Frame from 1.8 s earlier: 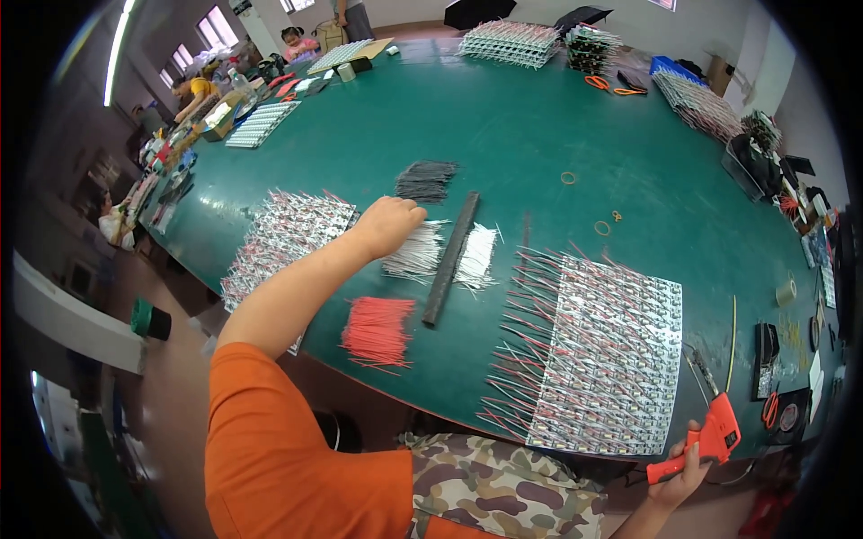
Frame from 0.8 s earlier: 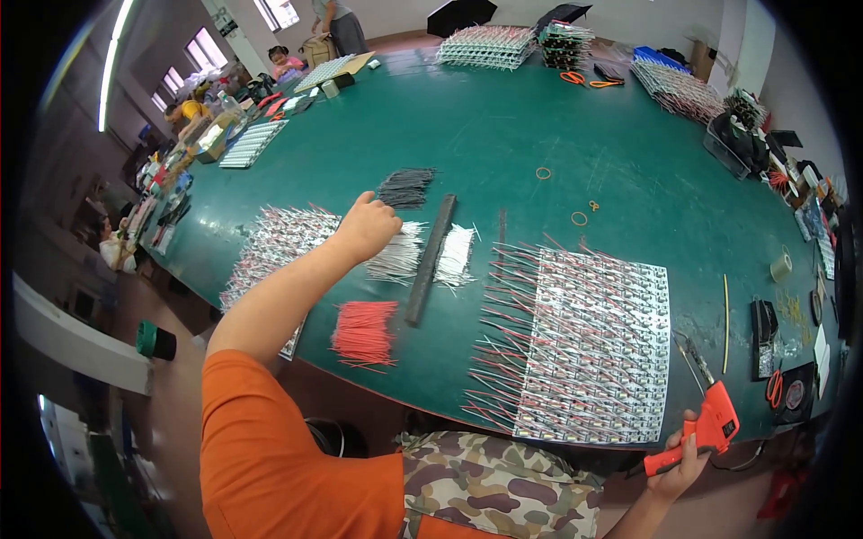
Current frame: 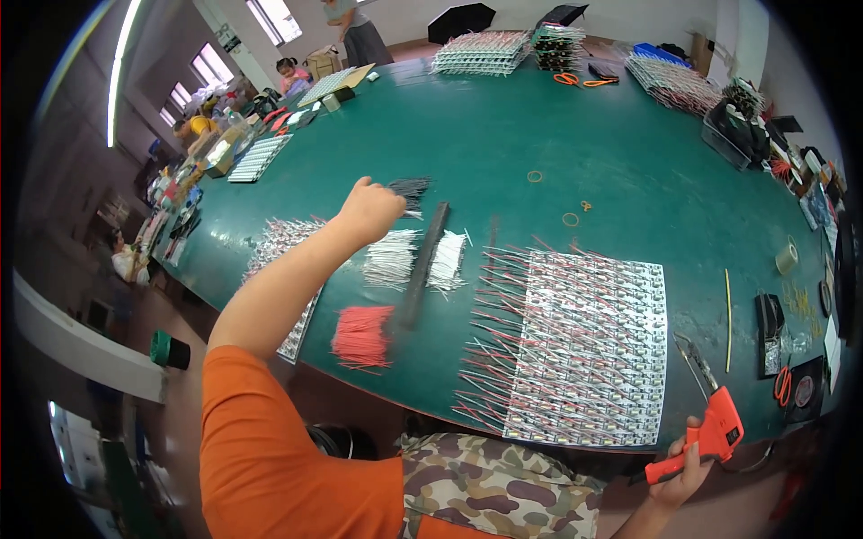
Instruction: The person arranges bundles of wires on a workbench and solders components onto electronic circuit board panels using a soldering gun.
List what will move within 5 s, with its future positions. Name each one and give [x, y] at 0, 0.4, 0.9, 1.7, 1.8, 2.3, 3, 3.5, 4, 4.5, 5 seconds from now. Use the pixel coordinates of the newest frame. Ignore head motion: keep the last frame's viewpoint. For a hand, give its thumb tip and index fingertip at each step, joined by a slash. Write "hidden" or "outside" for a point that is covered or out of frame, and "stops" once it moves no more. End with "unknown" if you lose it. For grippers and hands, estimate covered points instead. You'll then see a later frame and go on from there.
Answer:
orange soldering gun: [716, 424] [715, 429] [732, 399] [731, 349] [724, 343] [701, 341] [694, 338] [699, 341] [701, 349] [694, 357] [694, 354]
small bunch of white wires: [409, 213] [495, 217] [611, 230] hidden hidden hidden hidden hidden hidden hidden hidden
left hand: [389, 213]/[394, 215] [469, 217]/[464, 216] [590, 228]/[590, 225] [620, 258]/[632, 253] [626, 271]/[637, 267] [620, 278]/[628, 275] [620, 277]/[624, 274] [620, 277]/[624, 273] [624, 275]/[631, 271] [620, 289]/[630, 284] [619, 291]/[627, 286]
right hand: [695, 443]/[713, 417] [693, 450]/[710, 423] [713, 423]/[727, 391] [712, 375]/[726, 343] [705, 367]/[718, 336] [684, 370]/[692, 340] [681, 365]/[686, 346] [684, 369]/[691, 345] [683, 377]/[698, 345] [677, 385]/[690, 356] [681, 378]/[686, 362]

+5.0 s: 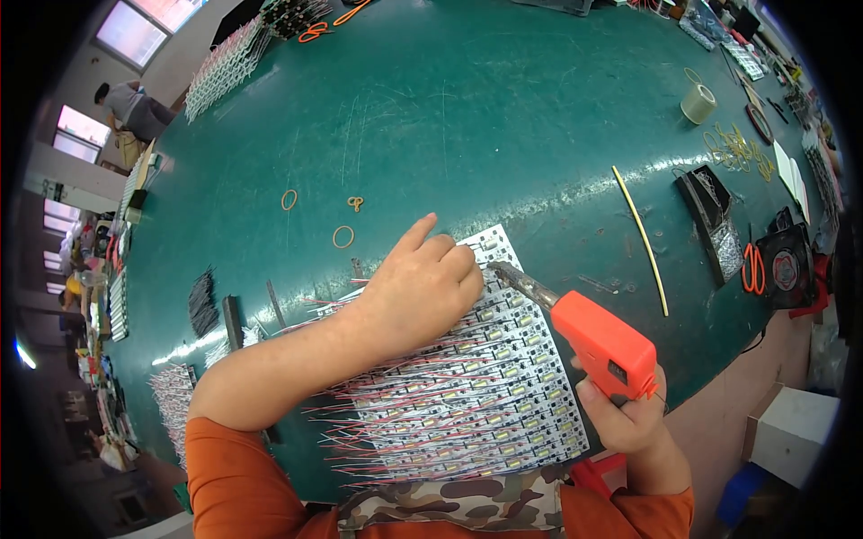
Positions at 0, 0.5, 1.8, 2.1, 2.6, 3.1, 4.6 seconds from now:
orange soldering gun: [600, 340] [606, 342] [621, 367] [611, 366] [606, 364] [620, 367] [611, 385]
left hand: [455, 290]/[465, 275] [454, 290]/[464, 275] [462, 304]/[477, 287] [463, 306]/[476, 289] [463, 307]/[474, 292] [464, 307]/[474, 292] [470, 326]/[482, 307]
right hand: [589, 382]/[589, 357] [590, 389]/[597, 346] [595, 414]/[611, 357] [589, 409]/[610, 351] [588, 409]/[607, 353] [594, 415]/[612, 359] [592, 429]/[611, 377]

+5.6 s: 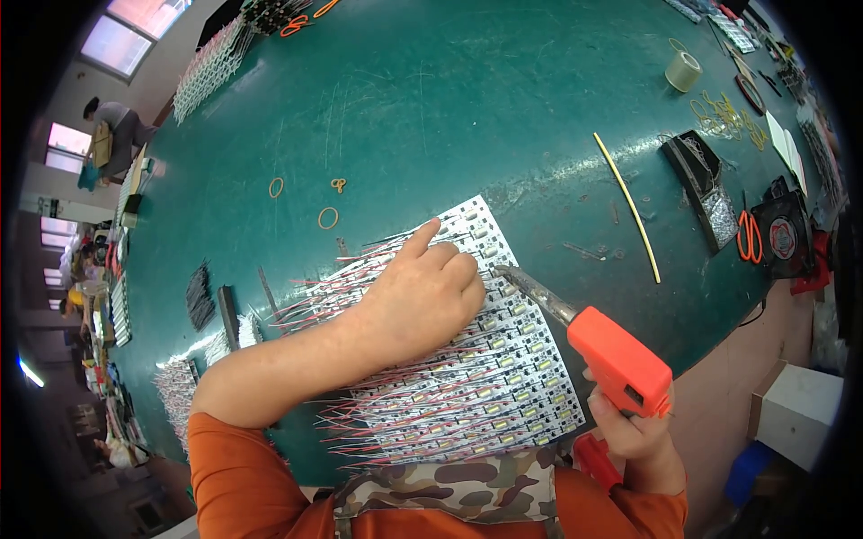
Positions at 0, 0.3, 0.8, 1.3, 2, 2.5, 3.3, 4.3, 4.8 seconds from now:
orange soldering gun: [615, 356] [603, 355] [619, 354] [621, 362] [623, 375] [608, 375] [615, 376] [617, 396] [611, 394]
left hand: [457, 299]/[466, 281] [456, 299]/[466, 281] [457, 296]/[465, 282] [456, 296]/[464, 282] [461, 305]/[474, 291] [469, 316]/[471, 307] [467, 315]/[467, 307] [471, 333]/[487, 315] [473, 333]/[486, 315]
right hand: [593, 400]/[613, 343] [587, 402]/[604, 345] [594, 399]/[617, 340] [595, 404]/[620, 348] [599, 414]/[623, 363] [590, 416]/[609, 364] [593, 417]/[614, 366] [594, 432]/[615, 387] [591, 430]/[609, 389]

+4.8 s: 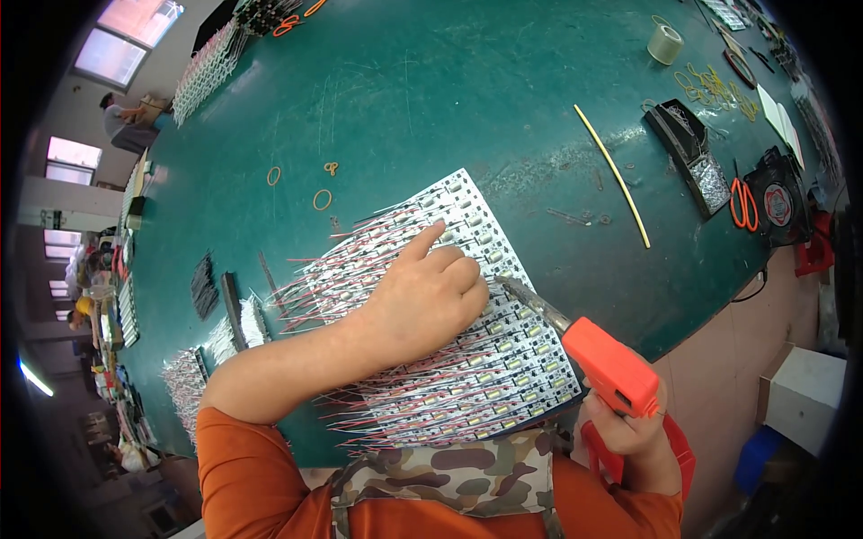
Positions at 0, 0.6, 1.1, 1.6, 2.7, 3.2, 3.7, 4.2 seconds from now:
orange soldering gun: [607, 362] [619, 366] [624, 374] [620, 383] [627, 383] [631, 389] [625, 399] [625, 400]
left hand: [464, 303]/[475, 285] [465, 301]/[470, 290] [461, 301]/[473, 285] [468, 316]/[485, 301] [470, 316]/[483, 303] [466, 309]/[481, 300] [481, 332]/[498, 318] [482, 335]/[497, 318]
right hand: [588, 402]/[603, 357] [598, 404]/[617, 353] [599, 409]/[622, 361] [598, 417]/[619, 371] [602, 414]/[624, 369] [606, 420]/[631, 376] [601, 429]/[625, 388] [600, 431]/[622, 389]

